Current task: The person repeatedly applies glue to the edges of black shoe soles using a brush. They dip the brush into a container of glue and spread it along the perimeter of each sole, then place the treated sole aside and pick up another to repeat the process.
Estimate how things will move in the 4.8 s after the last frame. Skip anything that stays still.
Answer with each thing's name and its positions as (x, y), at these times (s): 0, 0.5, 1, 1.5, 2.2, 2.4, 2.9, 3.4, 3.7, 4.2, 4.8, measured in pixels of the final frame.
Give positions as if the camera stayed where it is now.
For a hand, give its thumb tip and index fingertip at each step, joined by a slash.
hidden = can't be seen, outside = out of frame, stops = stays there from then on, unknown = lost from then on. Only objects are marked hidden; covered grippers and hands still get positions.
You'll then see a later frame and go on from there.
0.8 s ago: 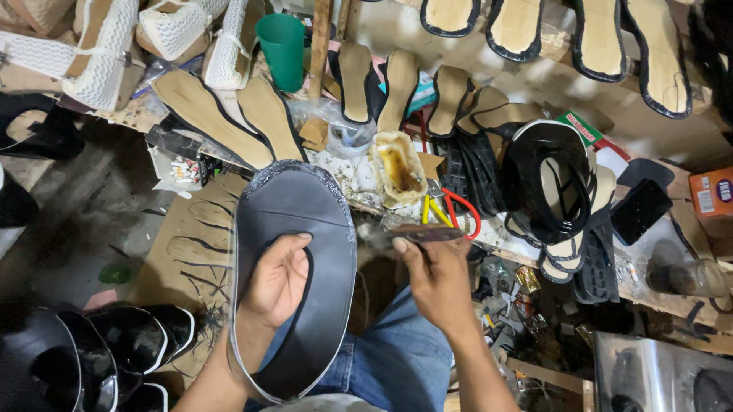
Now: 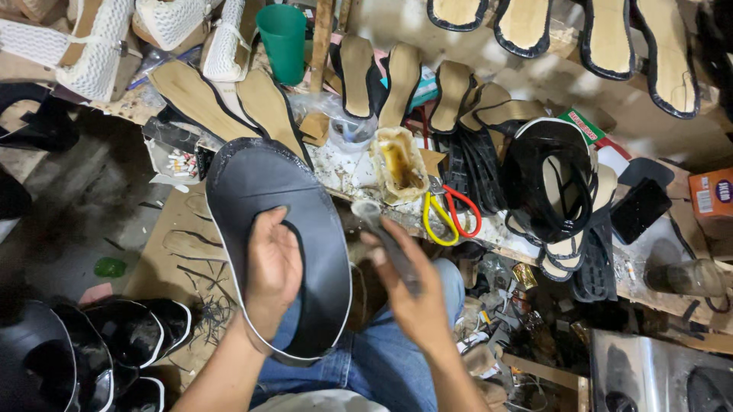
black shoe upper with white trim: (300, 240) (282, 243) (284, 230) (323, 215) (327, 220) (332, 219) (339, 240) (318, 225) (315, 246) (258, 225) (297, 174)
glue brush: (389, 246) (440, 179) (448, 149) (446, 236) (441, 270) (430, 270) (432, 253) (405, 300) (417, 259) (413, 260) (402, 224)
left hand: (278, 207)/(281, 207) (308, 251)/(303, 231) (297, 239)/(286, 246) (343, 226)/(323, 242) (345, 231)/(332, 234) (352, 233)/(331, 242) (352, 239)/(349, 240) (316, 220)/(322, 192) (329, 240)/(325, 218) (224, 222)/(250, 204) (290, 222)/(292, 191)
right hand: (375, 261)/(386, 223) (421, 189)/(424, 176) (428, 159)/(440, 163) (428, 236)/(421, 228) (421, 276)/(416, 273) (413, 273)/(412, 258) (411, 261)/(410, 250) (384, 312)/(383, 301) (395, 268)/(394, 259) (391, 269)/(383, 252) (351, 268)/(415, 201)

